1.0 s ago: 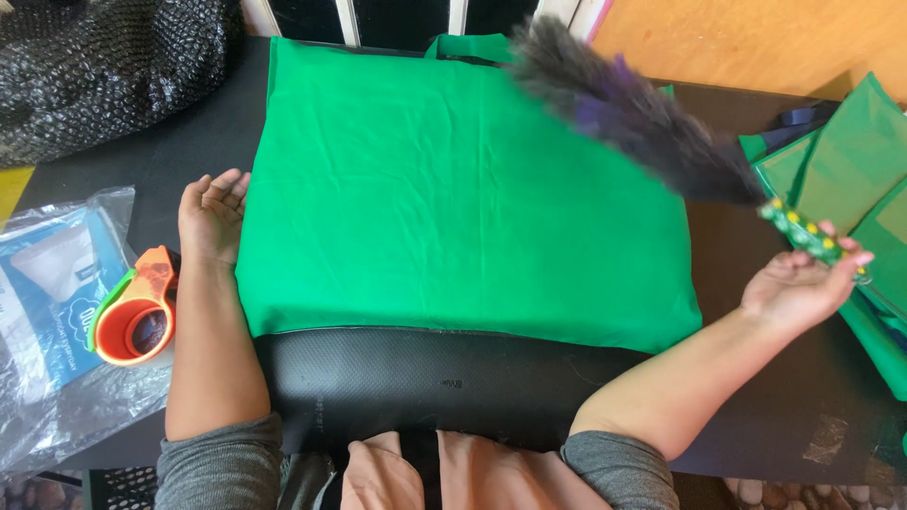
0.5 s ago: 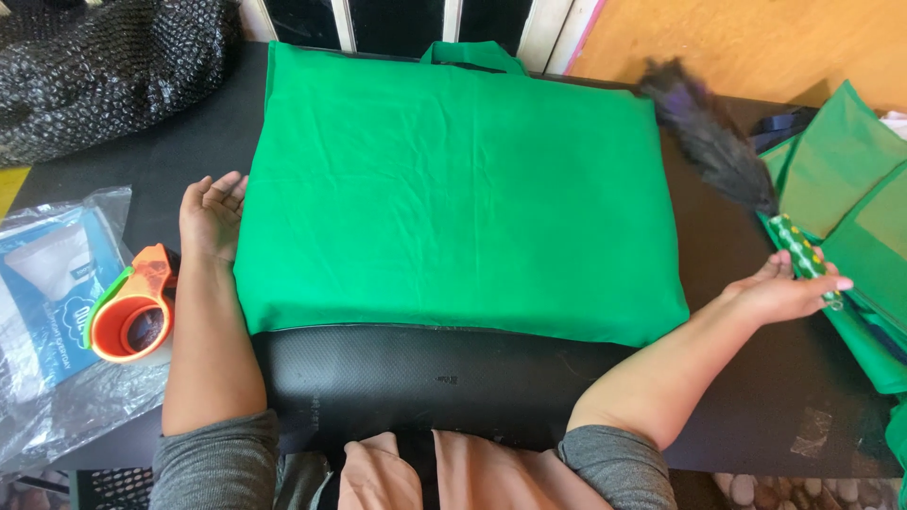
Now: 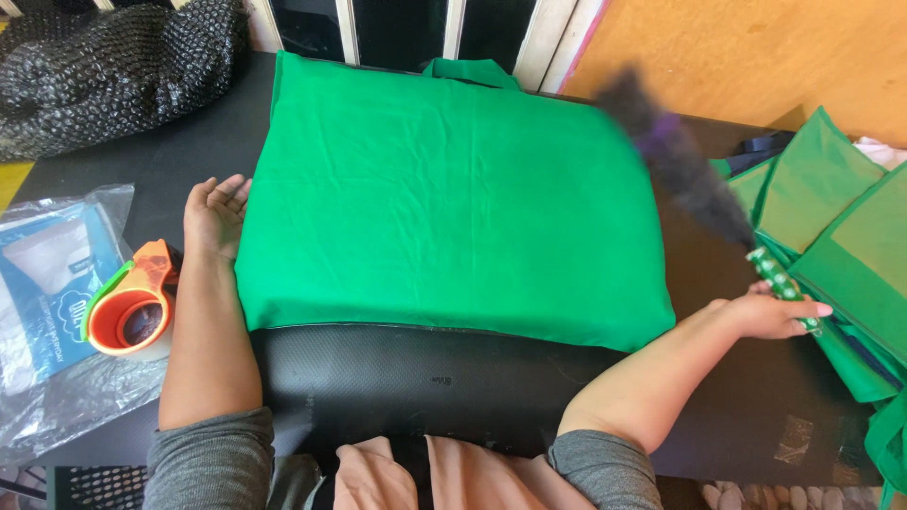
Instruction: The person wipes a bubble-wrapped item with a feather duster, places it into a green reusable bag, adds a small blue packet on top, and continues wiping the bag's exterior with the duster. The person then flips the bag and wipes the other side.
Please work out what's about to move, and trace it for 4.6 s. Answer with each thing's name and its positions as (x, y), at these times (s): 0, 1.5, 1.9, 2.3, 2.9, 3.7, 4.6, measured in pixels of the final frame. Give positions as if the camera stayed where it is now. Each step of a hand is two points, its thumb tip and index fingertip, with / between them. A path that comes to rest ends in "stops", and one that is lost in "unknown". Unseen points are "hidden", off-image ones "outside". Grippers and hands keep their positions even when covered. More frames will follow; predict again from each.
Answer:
dark feather duster with green and yellow handle: (701, 191) (629, 111) (480, 84) (556, 85) (599, 95) (315, 156) (316, 223)
left hand: (215, 181)/(240, 180) (243, 173)/(276, 170) (243, 169)/(276, 167) (242, 167)/(275, 166) (194, 172)/(226, 166) (136, 187)/(176, 167) (138, 180)/(178, 166)
right hand: (830, 312)/(806, 298) (655, 137)/(661, 125) (535, 132)/(536, 124) (570, 130)/(573, 119) (588, 128)/(593, 122) (398, 279)/(386, 249) (404, 293)/(404, 251)

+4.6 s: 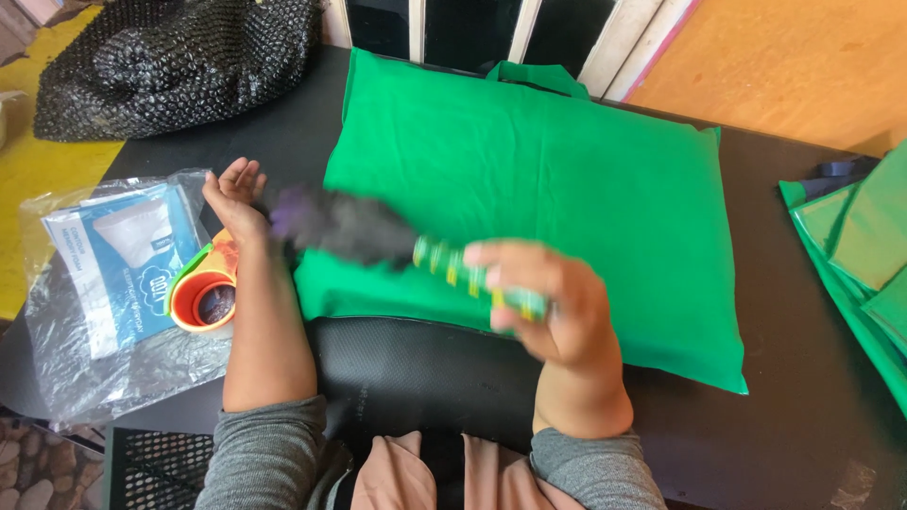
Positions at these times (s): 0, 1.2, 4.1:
dark feather duster with green and yellow handle: (397, 244) (820, 284) hidden
left hand: (206, 172)/(242, 159) (273, 172)/(300, 172) (292, 174)/(314, 177)
right hand: (484, 326)/(484, 280) outside unknown

